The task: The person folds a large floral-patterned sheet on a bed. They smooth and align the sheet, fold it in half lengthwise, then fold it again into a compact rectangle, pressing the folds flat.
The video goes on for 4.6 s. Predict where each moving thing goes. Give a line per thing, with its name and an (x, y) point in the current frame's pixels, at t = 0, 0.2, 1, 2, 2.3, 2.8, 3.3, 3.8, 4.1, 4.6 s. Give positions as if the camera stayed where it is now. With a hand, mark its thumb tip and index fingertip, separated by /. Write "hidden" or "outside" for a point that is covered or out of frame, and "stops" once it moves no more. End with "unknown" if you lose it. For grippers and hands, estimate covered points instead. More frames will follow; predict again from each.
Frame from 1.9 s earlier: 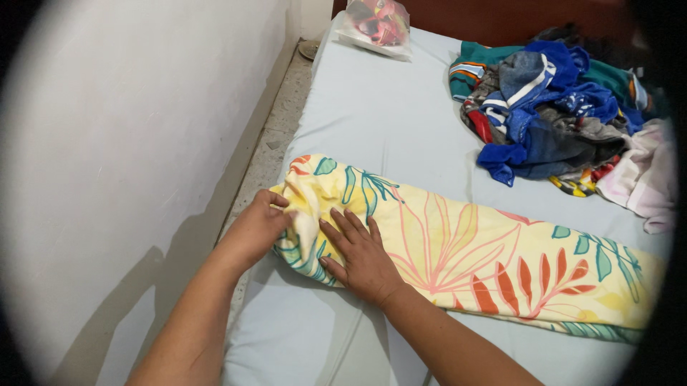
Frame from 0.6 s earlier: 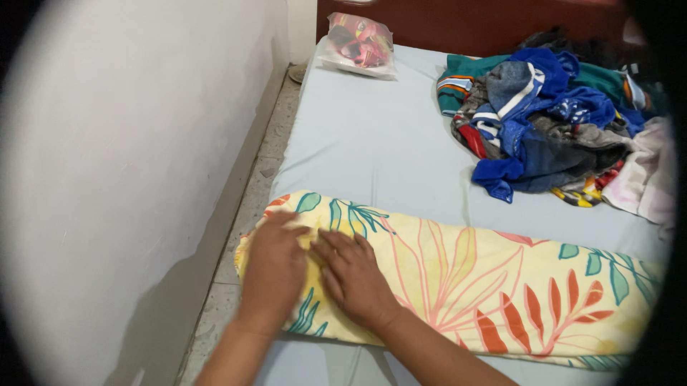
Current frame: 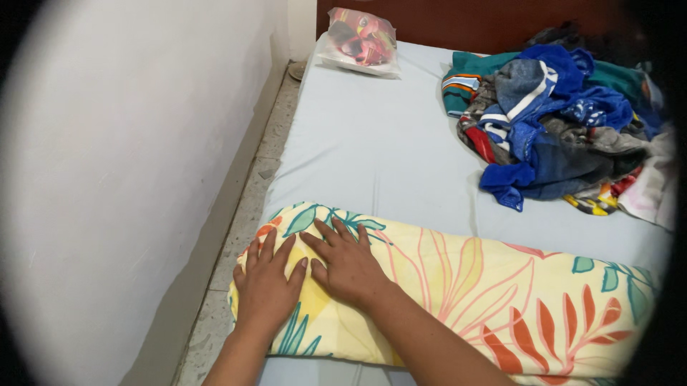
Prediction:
yellow floral-patterned sheet: (467, 300) (472, 305) (475, 308) (496, 314) (481, 312) (475, 308) (478, 313) (487, 313) (521, 327) (559, 338)
left hand: (303, 264)/(292, 238) (294, 262)/(278, 236) (326, 269)/(318, 237) (271, 234)/(275, 233) (240, 224)/(275, 236) (274, 273)/(234, 253) (272, 272)/(268, 274) (272, 259)/(239, 246) (314, 275)/(249, 237) (390, 293)/(326, 227)
right hand: (312, 264)/(306, 234) (312, 272)/(310, 238) (332, 270)/(334, 241) (362, 223)/(357, 222) (311, 312)/(306, 278) (321, 299)/(323, 260) (353, 260)/(376, 222) (365, 272)/(380, 241) (373, 304)/(384, 273) (400, 232)/(376, 230)

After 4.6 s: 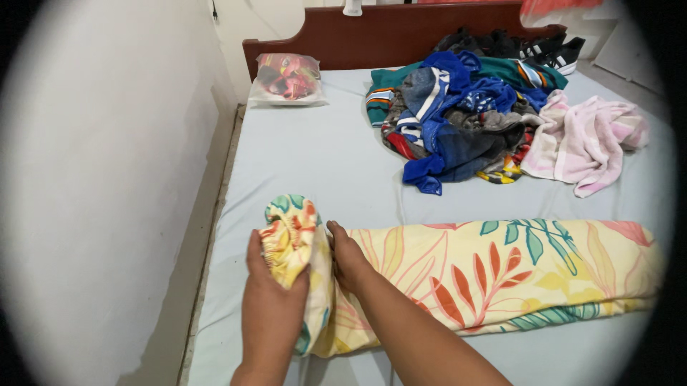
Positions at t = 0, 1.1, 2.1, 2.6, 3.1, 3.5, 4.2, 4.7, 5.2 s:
yellow floral-patterned sheet: (456, 277) (506, 277) (501, 278) (500, 281) (499, 278) (495, 277) (492, 276) (493, 275) (497, 279)
left hand: (306, 267)/(249, 228) (395, 304)/(376, 269) (398, 344)/(413, 320) (409, 360)/(422, 337) (416, 369)/(414, 341) (391, 311)/(387, 301) (385, 248)/(375, 228) (369, 263)/(353, 239) (352, 278)/(334, 261)
right hand: (332, 224)/(318, 228) (390, 238)/(400, 223) (425, 235)/(428, 239) (430, 246)/(437, 252) (379, 229)/(379, 216) (360, 264)/(359, 234) (389, 278)/(392, 245) stops

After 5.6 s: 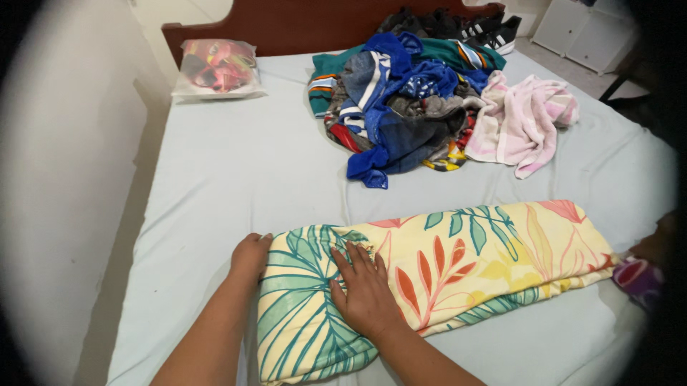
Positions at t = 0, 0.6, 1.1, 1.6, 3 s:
yellow floral-patterned sheet: (438, 270) (435, 275) (437, 268) (417, 265) (437, 273)
left hand: (268, 235)/(261, 241) (320, 292)/(302, 264) outside outside (296, 282)/(263, 257)

